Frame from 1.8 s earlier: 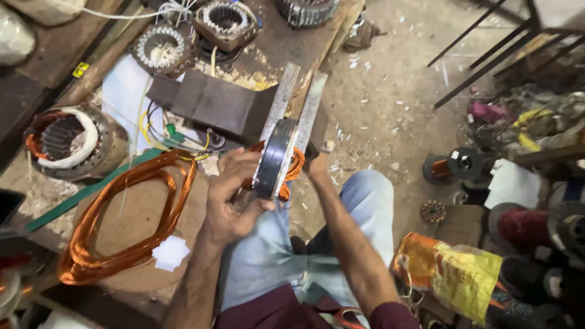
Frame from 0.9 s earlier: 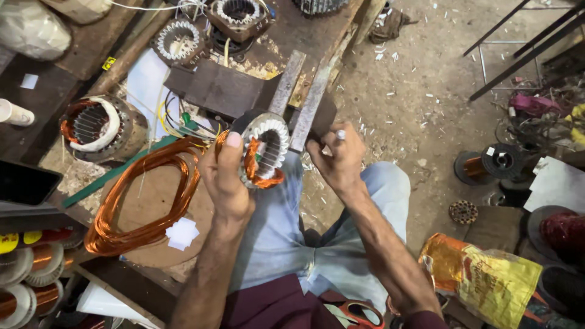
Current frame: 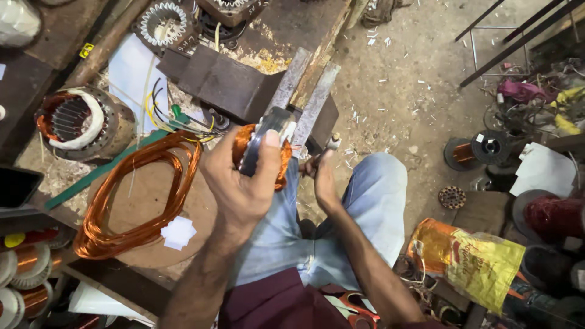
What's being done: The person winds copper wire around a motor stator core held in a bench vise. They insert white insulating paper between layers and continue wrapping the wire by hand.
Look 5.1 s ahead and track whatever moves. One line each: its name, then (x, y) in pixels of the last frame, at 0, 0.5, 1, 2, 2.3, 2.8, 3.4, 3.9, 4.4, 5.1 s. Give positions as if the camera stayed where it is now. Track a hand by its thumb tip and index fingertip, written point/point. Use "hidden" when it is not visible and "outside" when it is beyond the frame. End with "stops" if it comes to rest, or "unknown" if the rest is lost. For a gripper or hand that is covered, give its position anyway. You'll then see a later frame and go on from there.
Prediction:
dark stator core with copper windings: (265, 146) (271, 145) (284, 135) (286, 130) (290, 135) (279, 137) (280, 137) (285, 141) (281, 136) (246, 167)
metal vise handle: (324, 153) (322, 170) (330, 158) hidden hidden hidden hidden hidden hidden (304, 155)
left hand: (272, 134)/(266, 143) (274, 131)/(268, 142) (275, 138)/(272, 145) (245, 140)/(229, 127) (269, 177)/(234, 137) (259, 184)/(199, 153) (263, 190)/(197, 148) (265, 182)/(211, 182) (232, 162)/(201, 151) (221, 189)/(211, 150)
right hand: (331, 156)/(312, 166) (318, 180)/(307, 198) (328, 167)/(316, 168) (336, 148)/(337, 140) (283, 178)/(290, 158) (282, 179)/(290, 168) (272, 191)/(288, 167) (280, 184)/(290, 177) (282, 179)/(288, 174) (454, 103)/(404, 112)

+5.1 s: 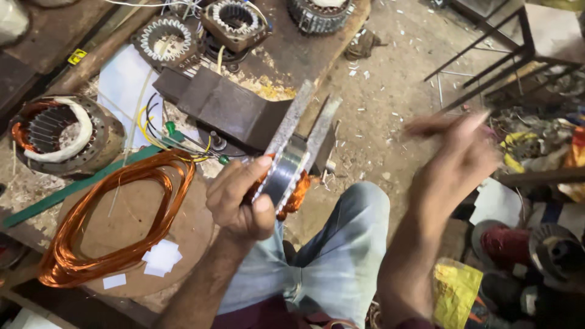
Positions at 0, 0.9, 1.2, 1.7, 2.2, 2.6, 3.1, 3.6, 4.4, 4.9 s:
single copper wire coil: hidden hidden hidden hidden hidden (169, 256) (194, 308) (254, 287) (289, 266) (355, 254)
left hand: (269, 196)/(260, 159) (208, 244)/(194, 232) (155, 286)/(130, 280) (170, 273)/(160, 266) (82, 259)/(52, 247) (104, 282)/(95, 243) (126, 203)/(103, 208) (161, 204)/(144, 200) outside/(408, 282) (333, 276)/(339, 261)
right hand: (469, 134)/(419, 139) (342, 147)/(346, 144) (288, 224)/(285, 218) (135, 179)/(123, 176) (126, 180)/(117, 179) (251, 240)/(256, 238) outside outside outside (343, 208)/(363, 185)

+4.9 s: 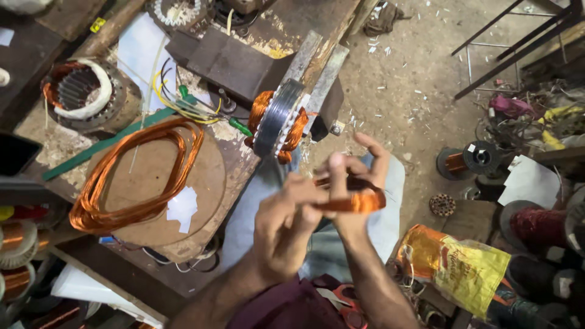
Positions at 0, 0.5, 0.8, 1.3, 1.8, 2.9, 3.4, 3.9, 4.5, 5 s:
single copper wire coil: (349, 196) (317, 182) (334, 166) (323, 188) (327, 195) (338, 181) (335, 144) (359, 137) (358, 134) (364, 133)
left hand: (317, 205)/(328, 196) (259, 195)/(260, 222) (276, 182)/(282, 210) (271, 195)/(271, 211) (298, 199)/(293, 212) (297, 197)/(296, 192) (249, 117)/(269, 115) (268, 123)/(259, 123) (244, 115)/(254, 103) (244, 115)/(256, 100)
right hand: (342, 155)/(366, 134) (367, 127)/(387, 111) (318, 213)/(333, 189) (338, 192)/(348, 189) (305, 210)/(305, 187) (296, 199)/(316, 176) (302, 147)/(329, 126) (303, 151)/(328, 120) (303, 143)/(312, 123) (308, 141)/(311, 127)

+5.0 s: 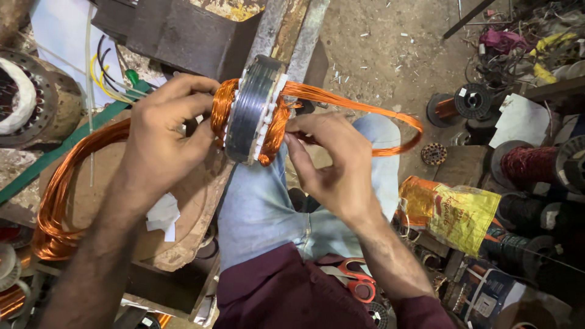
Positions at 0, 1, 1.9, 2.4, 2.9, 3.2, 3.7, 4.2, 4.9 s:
dark stator core with copper windings: (253, 110) (253, 110) (253, 110) (254, 113) (266, 105) (260, 106) stops
single copper wire coil: (355, 121) (328, 136) (324, 136) (313, 133) (328, 136) (336, 144) (332, 138) (335, 146) (319, 149)
left hand: (210, 119)/(221, 98) (236, 103)/(229, 96) (240, 103)/(222, 103) (247, 103)/(235, 87) (257, 120)/(257, 87) (250, 116)/(252, 84) (251, 106)/(252, 85) (253, 106)/(249, 92) (124, 265)/(120, 242)
right hand: (291, 140)/(291, 126) (298, 124)/(304, 107) (331, 131)/(308, 104) (343, 122)/(325, 105) (327, 186)/(333, 149) (361, 196)/(375, 186) (359, 177)/(360, 176) (349, 187)/(352, 182) (158, 263)/(133, 259)

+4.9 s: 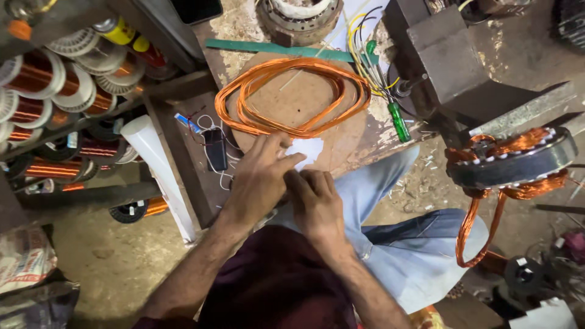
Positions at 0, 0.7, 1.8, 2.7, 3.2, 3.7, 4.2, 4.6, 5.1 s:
small white insulating paper: hidden (377, 215) (563, 219) hidden hidden hidden hidden hidden hidden
small white insulating paper: hidden hidden hidden hidden hidden (405, 217) (431, 246) (436, 253) (540, 241)
left hand: (284, 172)/(302, 156) (367, 212)/(376, 202) (538, 243)/(542, 129) (514, 222)/(515, 135) (508, 206)/(463, 153) (410, 227)/(411, 210) (423, 239)/(438, 233) (424, 238)/(439, 240) (483, 234)/(483, 189)
right hand: (294, 190)/(290, 172) (377, 226)/(384, 212) (551, 233)/(579, 236) (515, 249)/(510, 251) (317, 192)/(310, 174) (393, 214)/(401, 208) (425, 256)/(436, 247) (443, 261)/(451, 251) (537, 252)/(552, 249)

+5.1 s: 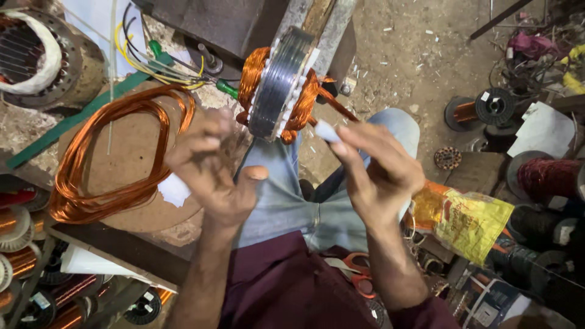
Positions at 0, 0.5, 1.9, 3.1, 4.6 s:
single copper wire coil: (343, 114) (343, 114) (312, 161) (309, 162) (352, 105)
left hand: (270, 171)/(222, 139) (280, 149)/(242, 105) (318, 239)/(310, 234) (316, 232)/(311, 223) (215, 90)/(231, 74)
right hand: (334, 142)/(338, 132) (309, 123)/(313, 104) (364, 161)/(360, 149) (426, 120)/(444, 107) (299, 137)/(295, 127)

